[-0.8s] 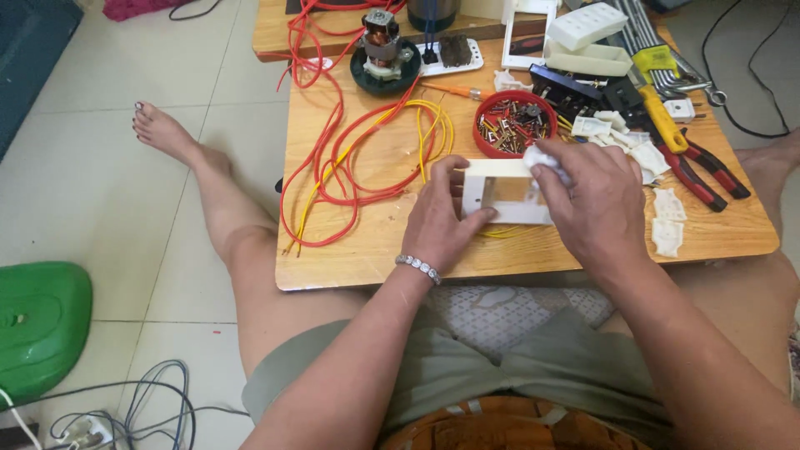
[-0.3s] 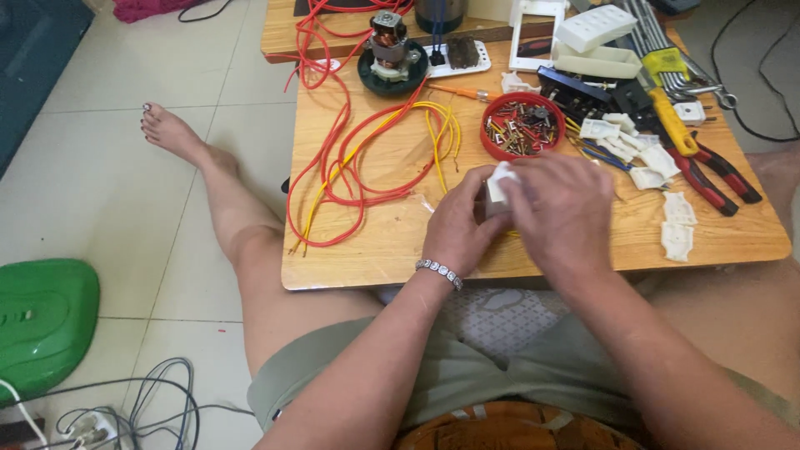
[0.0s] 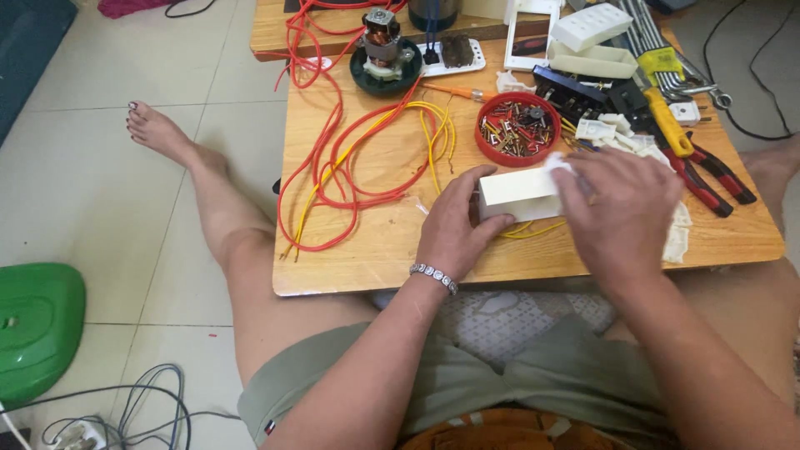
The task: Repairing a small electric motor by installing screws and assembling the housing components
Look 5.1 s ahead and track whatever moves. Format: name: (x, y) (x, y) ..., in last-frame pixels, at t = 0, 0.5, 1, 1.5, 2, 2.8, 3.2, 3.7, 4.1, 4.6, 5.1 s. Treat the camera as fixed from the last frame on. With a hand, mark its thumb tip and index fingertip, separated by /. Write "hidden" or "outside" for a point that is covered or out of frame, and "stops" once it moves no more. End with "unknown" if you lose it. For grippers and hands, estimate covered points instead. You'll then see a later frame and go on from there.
white plastic housing box: (528, 195) (525, 191) (520, 193) (524, 192) (510, 192) (512, 192) (529, 188) (520, 188) (506, 195) (523, 192) (528, 185)
white wiping tissue: (558, 164) (552, 161) (540, 163) (548, 162) (523, 166) (530, 163) (564, 154) (542, 159) (522, 170) (551, 157) (595, 148)
left hand: (509, 223)/(494, 172) (510, 221)/(489, 182) (508, 220)/(487, 181) (511, 223)/(491, 180) (508, 220)/(489, 177) (511, 221)/(492, 178) (510, 220)/(491, 178) (507, 219)/(488, 179) (506, 221)/(488, 182) (509, 220)/(489, 182) (503, 213)/(477, 154)
right hand: (553, 171)/(559, 163) (555, 167)/(560, 159) (542, 174)/(547, 161) (554, 173)/(553, 166) (532, 177)/(529, 171) (529, 176)/(530, 171) (560, 163)/(561, 157) (546, 170)/(549, 159) (525, 182)/(529, 170) (552, 168)/(556, 161) (604, 150)/(613, 145)

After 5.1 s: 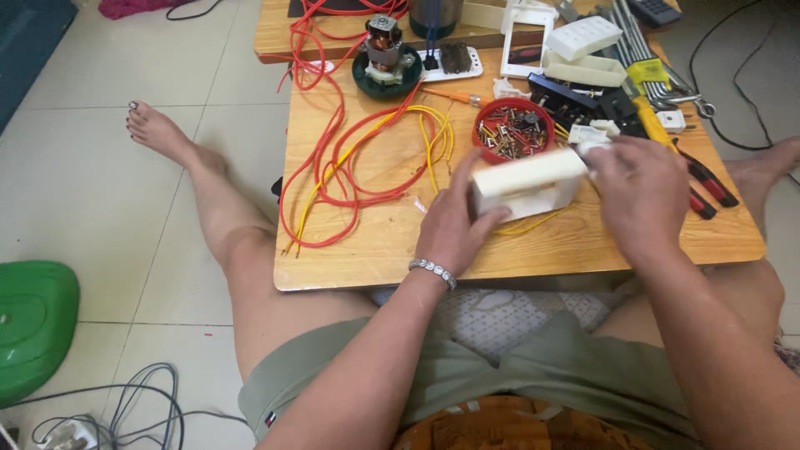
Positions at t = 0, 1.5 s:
white plastic housing box: (528, 185) (530, 202)
white wiping tissue: (591, 151) (562, 186)
left hand: (503, 212)/(478, 154) (531, 232)/(495, 170)
right hand: (600, 152)/(608, 149) (567, 178)/(570, 173)

